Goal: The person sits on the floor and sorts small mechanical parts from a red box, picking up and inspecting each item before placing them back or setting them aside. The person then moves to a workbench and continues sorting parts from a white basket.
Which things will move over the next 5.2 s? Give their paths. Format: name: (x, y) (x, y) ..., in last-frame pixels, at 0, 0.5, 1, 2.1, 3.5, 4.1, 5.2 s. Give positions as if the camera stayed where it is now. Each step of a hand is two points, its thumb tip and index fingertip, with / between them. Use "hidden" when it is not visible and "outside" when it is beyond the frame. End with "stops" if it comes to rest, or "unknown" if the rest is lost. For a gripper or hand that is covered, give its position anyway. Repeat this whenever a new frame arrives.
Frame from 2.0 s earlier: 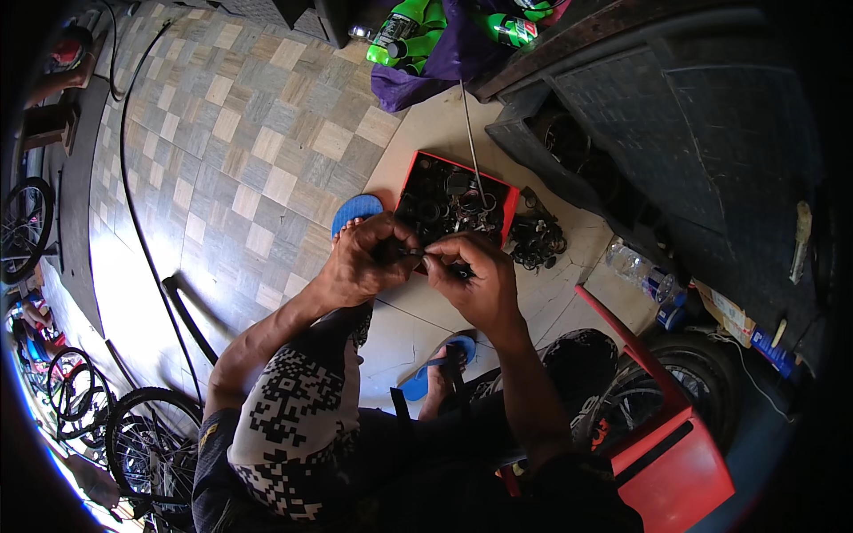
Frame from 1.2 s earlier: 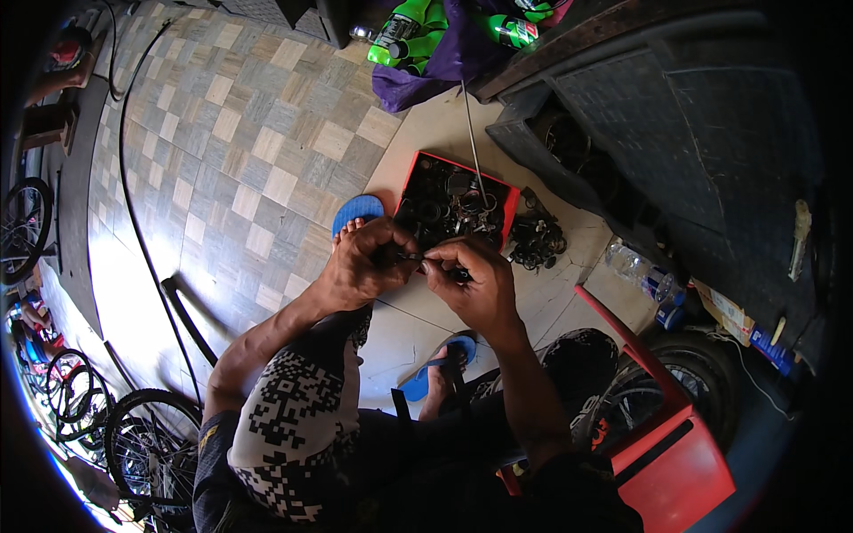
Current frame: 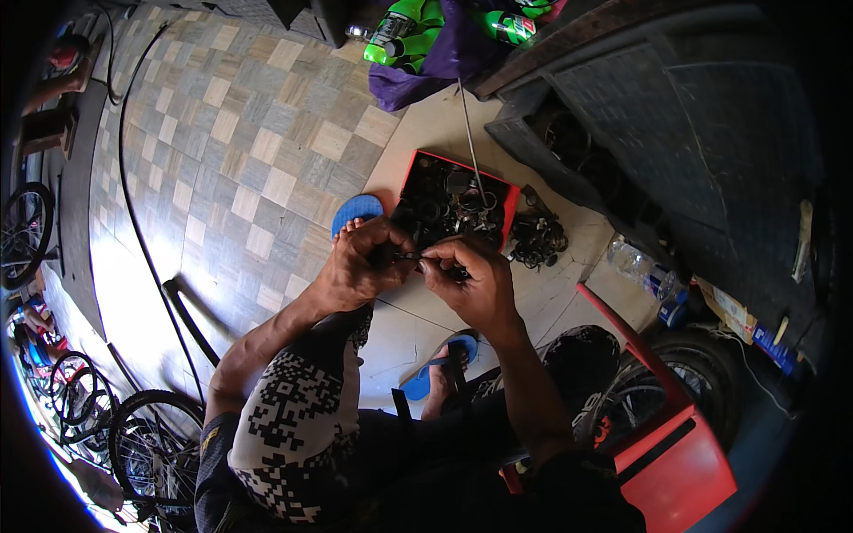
black brake lever: (384, 255) (366, 211) (383, 223) (382, 238) (349, 220) (355, 226) (375, 230)
left hand: (404, 272)/(405, 254) (384, 234)/(395, 206) (394, 245)/(398, 208) (394, 267)/(394, 255) (368, 245)/(365, 237) (373, 249)/(371, 241) (391, 259)/(388, 247)
right hand: (426, 266)/(431, 254) (441, 243)/(447, 237) (408, 240)/(409, 231) (414, 264)/(416, 257) (389, 223)/(419, 191) (424, 226)/(440, 195) (436, 262)/(432, 228)

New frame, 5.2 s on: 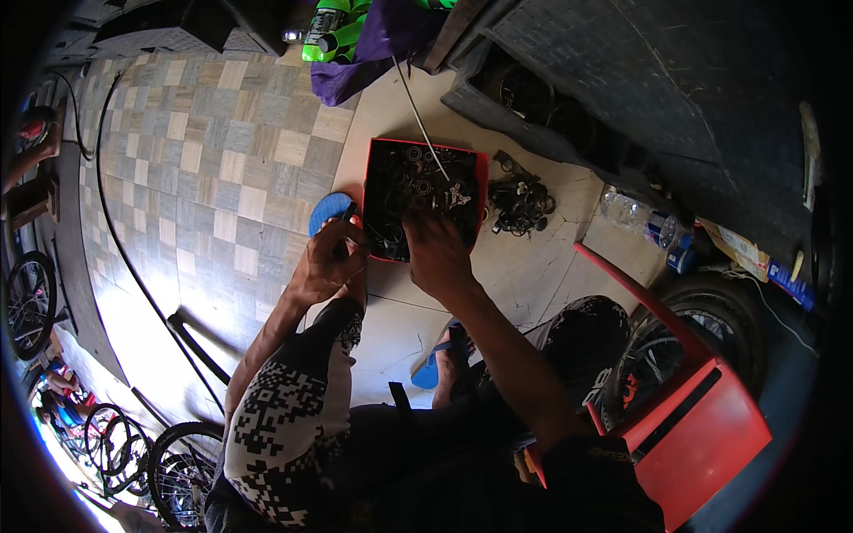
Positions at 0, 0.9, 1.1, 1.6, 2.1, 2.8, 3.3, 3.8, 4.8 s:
right hand: (415, 247)/(404, 214) (413, 241)/(413, 228) (420, 230)/(427, 216) (439, 212)/(440, 163) (420, 251)/(421, 214) (401, 214)/(419, 182) (427, 196)/(465, 158) (388, 241)/(390, 196) (412, 215)/(427, 193)

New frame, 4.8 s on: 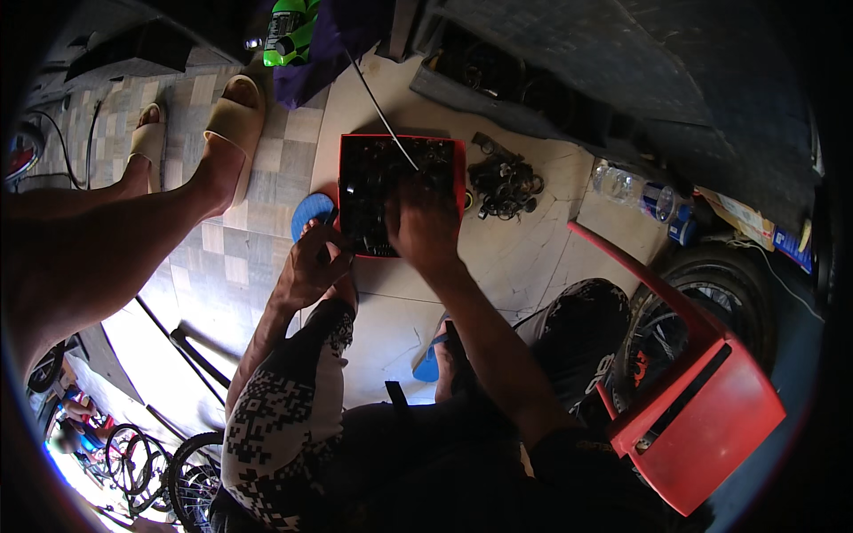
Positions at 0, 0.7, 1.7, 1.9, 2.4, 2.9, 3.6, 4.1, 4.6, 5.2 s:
right hand: (391, 209)/(405, 185) (404, 190)/(394, 153) (366, 184)/(379, 151) (395, 206)/(414, 166) (411, 233)/(426, 201) (421, 283)/(419, 271) (412, 227)/(400, 182) (422, 281)/(411, 265) (450, 234)/(429, 206) (448, 263)/(432, 238)

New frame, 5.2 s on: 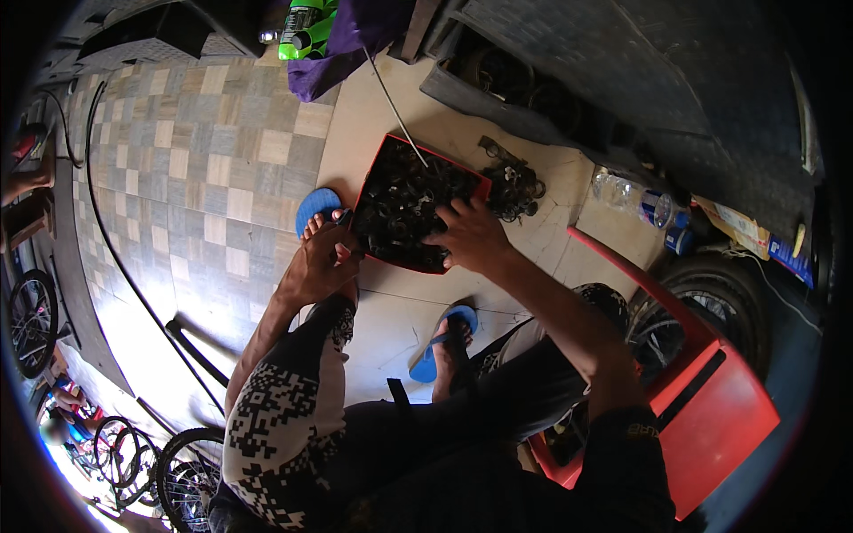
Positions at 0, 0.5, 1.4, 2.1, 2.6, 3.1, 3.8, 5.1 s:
black brake lever: (341, 227) (342, 226) (350, 249) (363, 242) (364, 241) (364, 243) (365, 257) (357, 255)
small dark bolt: hidden hidden hidden (329, 218) (331, 216) (331, 217) (370, 211) (356, 207)
left hand: (353, 261)/(349, 249) (352, 262)/(351, 247) (312, 230)/(318, 228) (314, 218)/(324, 209) (321, 219)/(330, 211) (322, 221)/(330, 214) (354, 232)/(354, 220) (352, 214)/(348, 204)
right hand: (448, 265)/(433, 239) (444, 227)/(435, 217) (411, 234)/(413, 217) (377, 261)/(375, 249) (378, 259)/(378, 252) (378, 261)/(377, 252) (380, 259)/(384, 249) unknown

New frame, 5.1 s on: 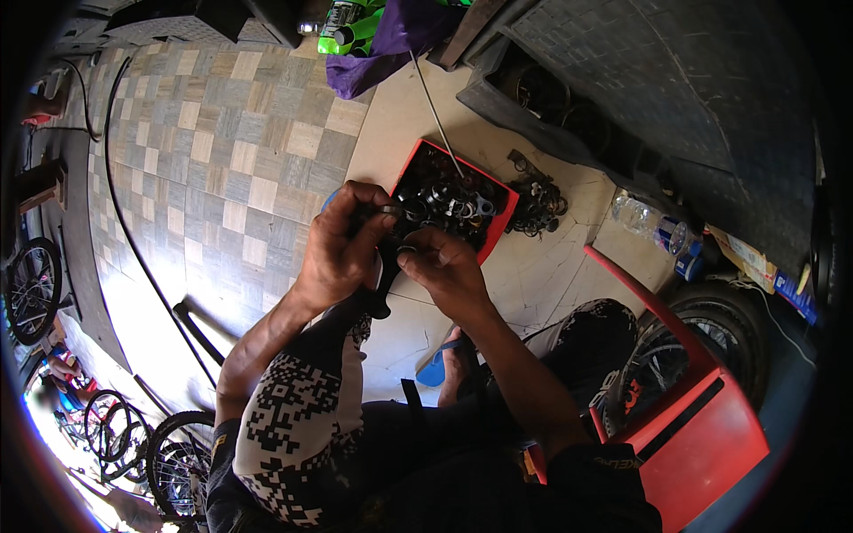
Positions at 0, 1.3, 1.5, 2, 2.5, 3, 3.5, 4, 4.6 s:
small dark bolt: (392, 211) (329, 202) (334, 206) (339, 207) (347, 208) stops
left hand: (387, 218)/(384, 206) (330, 206)/(326, 196) (333, 212)/(330, 201) (334, 213)/(332, 202) (342, 214)/(340, 203) (345, 217)/(341, 208) stops

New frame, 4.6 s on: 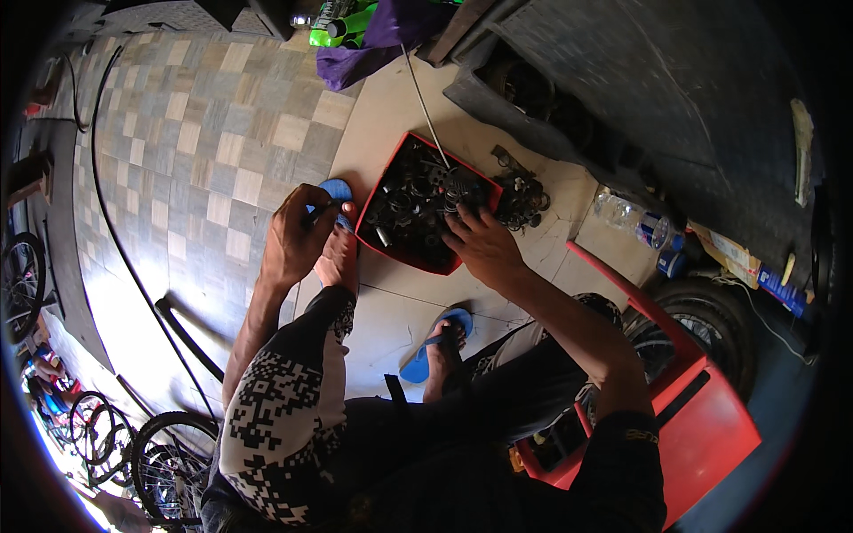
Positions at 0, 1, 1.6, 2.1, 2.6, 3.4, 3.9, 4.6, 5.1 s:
small metal washer: hidden hidden hidden hidden (426, 224) (445, 242) (467, 242) (465, 231) hidden
left hand: (330, 208)/(325, 200) (339, 216)/(332, 207) (344, 215)/(335, 204) (352, 213)/(344, 201) (346, 216)/(338, 205) stops
right hand: (464, 250)/(451, 234) (442, 250)/(440, 244) (439, 246)/(444, 247) (412, 222)/(420, 225) (435, 226)/(427, 221) (457, 232)/(441, 232) (472, 227)/(464, 239) (457, 234)/(457, 237) (439, 251)/(440, 242)

